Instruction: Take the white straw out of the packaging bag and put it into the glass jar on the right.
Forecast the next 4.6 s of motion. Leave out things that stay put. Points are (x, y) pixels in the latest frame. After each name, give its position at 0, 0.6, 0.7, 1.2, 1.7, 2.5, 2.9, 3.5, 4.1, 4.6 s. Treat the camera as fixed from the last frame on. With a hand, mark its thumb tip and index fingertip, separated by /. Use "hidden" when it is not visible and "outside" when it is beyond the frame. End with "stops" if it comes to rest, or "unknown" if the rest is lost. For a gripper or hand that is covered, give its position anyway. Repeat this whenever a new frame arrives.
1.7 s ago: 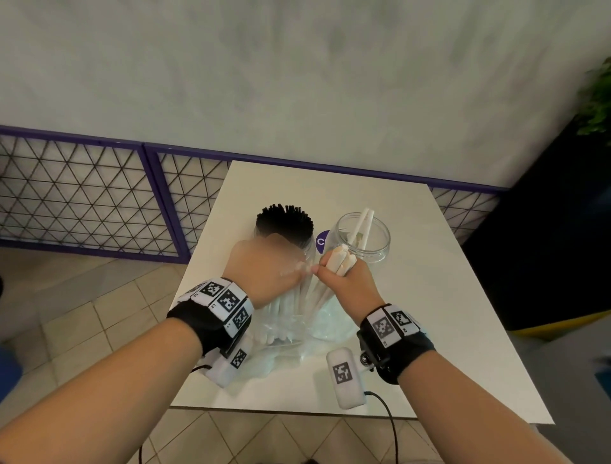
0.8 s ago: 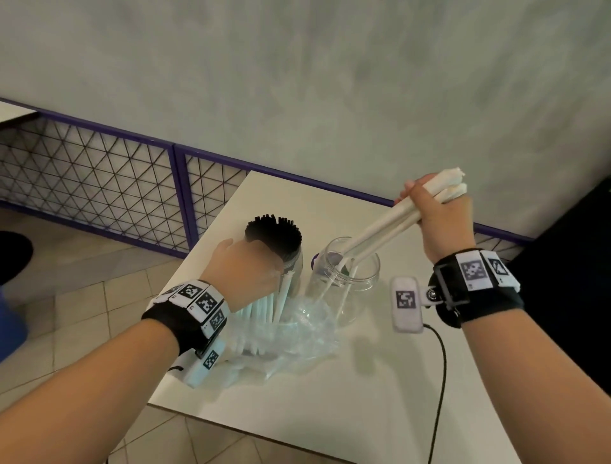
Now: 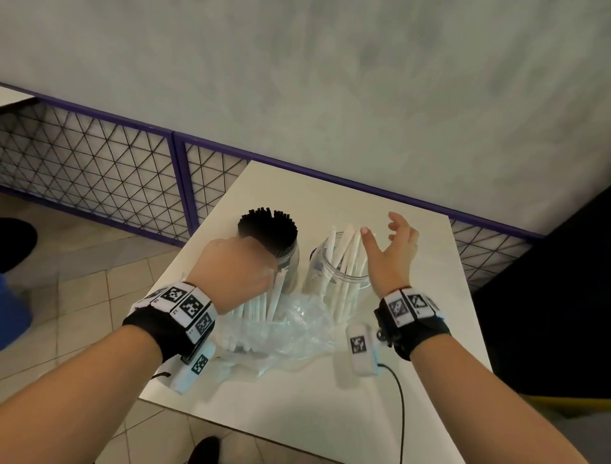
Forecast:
clear plastic packaging bag: (275, 333) (251, 348) (250, 350) (251, 349) (264, 340) (266, 335) (270, 331) (268, 328) (268, 330) (265, 333)
bunch of white wrapped straws: hidden (271, 310) (271, 311) (278, 309) (328, 256) (336, 263) (336, 263) (346, 257) stops
left hand: (271, 275)/(275, 272) (279, 304)/(273, 255) (272, 301)/(272, 266) (267, 292)/(263, 280) (263, 282)/(261, 279) (260, 280)/(257, 280) (262, 276)/(258, 277) (262, 274)/(261, 276) (260, 275)/(259, 279) (257, 278)/(255, 280)
right hand: (363, 229)/(386, 214) (250, 315)/(267, 272) (252, 315)/(264, 286) (256, 303)/(266, 292) (335, 227)/(331, 222) (344, 244)/(365, 220) (323, 231)/(357, 207) (348, 220)/(357, 216) (352, 231)/(357, 217) (350, 228)/(351, 218)

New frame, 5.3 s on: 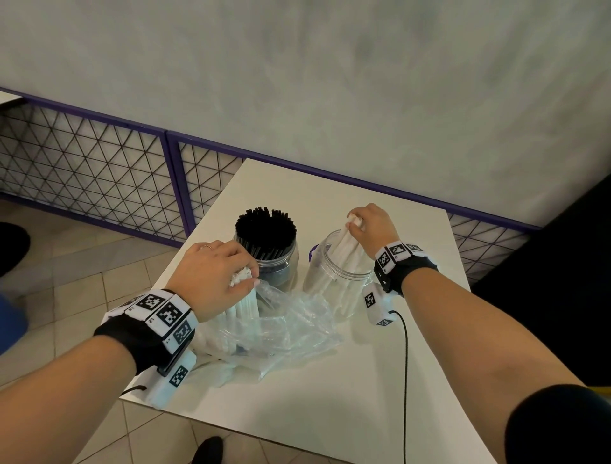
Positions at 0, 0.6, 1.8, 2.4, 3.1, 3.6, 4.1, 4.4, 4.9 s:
clear plastic packaging bag: (267, 331) (267, 333) (267, 332) (268, 336) (268, 329) (260, 336) (245, 344) (246, 346) (248, 348)
bunch of white wrapped straws: (344, 255) (348, 260) (348, 260) (339, 264) (350, 255) (354, 265) stops
left hand: (256, 280)/(254, 281) (257, 278)/(255, 279) (255, 278)/(252, 279) (254, 279)/(252, 279) (252, 276)/(250, 277) (263, 284)/(259, 253) (263, 297)/(262, 261) (260, 285)/(257, 274) (263, 291)/(257, 256)
right hand: (349, 223)/(349, 217) (362, 257)/(375, 249) (383, 243)/(384, 230) (340, 259)/(347, 231) (354, 220)/(367, 206) (272, 286)/(277, 255) (244, 305)/(244, 284) (254, 296)/(253, 285) (253, 290)/(254, 278)

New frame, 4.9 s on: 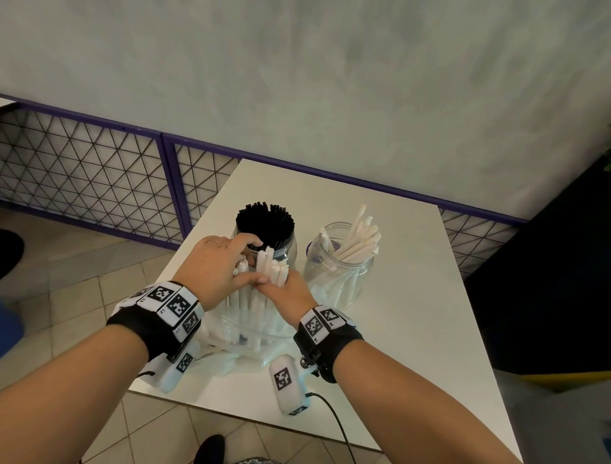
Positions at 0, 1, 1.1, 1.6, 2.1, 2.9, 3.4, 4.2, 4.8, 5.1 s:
clear plastic packaging bag: (252, 333) (272, 323) (271, 321) (272, 319) stops
bunch of white wrapped straws: (267, 290) (354, 234) (346, 251) (336, 256) (342, 247) (339, 249) (334, 245) (344, 245) (342, 252) (336, 250)
left hand: (265, 278)/(258, 247) (263, 270)/(255, 266) (263, 270)/(255, 265) (265, 268)/(257, 262) (263, 264)/(256, 261) stops
right hand: (254, 280)/(255, 269) (356, 208)/(360, 204) (355, 214)/(370, 203) (322, 230)/(324, 212) (352, 203)/(354, 199) (328, 241)/(354, 197) (329, 217)/(339, 208) (343, 214)/(350, 197) (333, 246)/(352, 218) (313, 231)/(324, 214)

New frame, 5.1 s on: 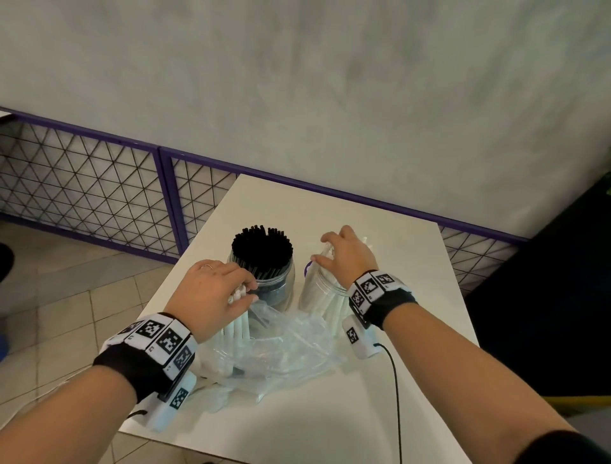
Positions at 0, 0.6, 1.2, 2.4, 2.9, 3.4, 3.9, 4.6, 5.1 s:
clear plastic packaging bag: (267, 351) (267, 352) (224, 370) (260, 357) stops
bunch of white wrapped straws: hidden hidden (238, 315) (377, 233) (359, 255) (342, 278) stops
left hand: (255, 296)/(252, 293) (256, 295)/(256, 280) (248, 312)/(237, 279) (241, 302)/(240, 284) (244, 299)/(241, 282) (241, 299)/(241, 282) (243, 299)/(244, 285) (244, 300)/(244, 283) (248, 296)/(245, 281)
right hand: (313, 257)/(323, 239) (328, 233)/(345, 211) (214, 332)/(234, 295) (376, 211)/(374, 206) (348, 235)/(353, 230) (326, 271)/(332, 241) (329, 249)/(342, 230) (346, 232)/(338, 233) (340, 228)/(343, 207)

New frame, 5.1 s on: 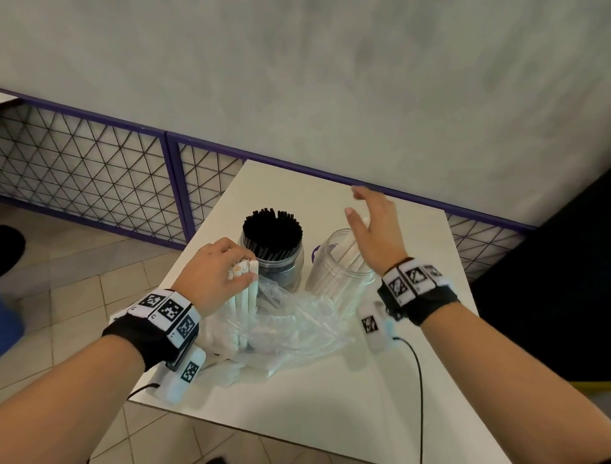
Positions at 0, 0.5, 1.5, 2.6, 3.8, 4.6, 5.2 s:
clear plastic packaging bag: (272, 332) (224, 344) (247, 339) (248, 331) (251, 323) (256, 325) (257, 325)
bunch of white wrapped straws: hidden (253, 292) (323, 244) (339, 252) (346, 252) (338, 253) (336, 253)
left hand: (260, 275)/(256, 261) (237, 299)/(257, 257) (237, 279)/(240, 269) (233, 279)/(237, 269) (237, 273)/(236, 264) stops
right hand: (350, 209)/(353, 189) (231, 306)/(255, 267) (335, 212)/(341, 207) (348, 216)/(358, 197) (353, 219)/(361, 194) (326, 235)/(341, 211) (344, 221)/(351, 202)

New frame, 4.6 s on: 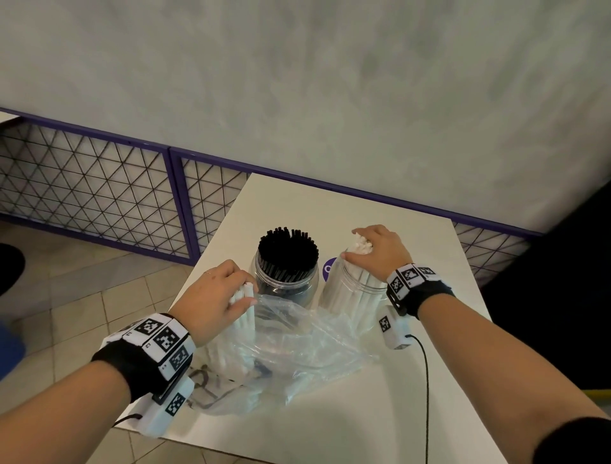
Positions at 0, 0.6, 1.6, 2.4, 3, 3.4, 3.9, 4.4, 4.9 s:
clear plastic packaging bag: (280, 354) (280, 353) (274, 358) (233, 380) (268, 371) (274, 362) (273, 358) stops
bunch of white wrapped straws: hidden hidden hidden (249, 325) (331, 277) (413, 242) (365, 268) (373, 273) hidden
bunch of white wrapped straws: hidden hidden hidden (216, 322) (234, 334) (233, 331) (233, 330) (229, 327) (237, 323)
left hand: (256, 300)/(257, 290) (255, 297)/(256, 287) (259, 302)/(260, 279) (237, 319)/(234, 296) (243, 290)/(249, 292) (238, 292)/(245, 295) (236, 293)/(243, 295) (237, 287)/(248, 264) (205, 279)/(225, 265)
right hand: (342, 254)/(355, 228) (360, 239)/(366, 218) (353, 250)/(358, 224) (230, 328)/(245, 315) (346, 232)/(346, 233) (425, 202)/(432, 203) (363, 247)/(379, 216) (304, 281)/(323, 237) (215, 316)/(229, 305)

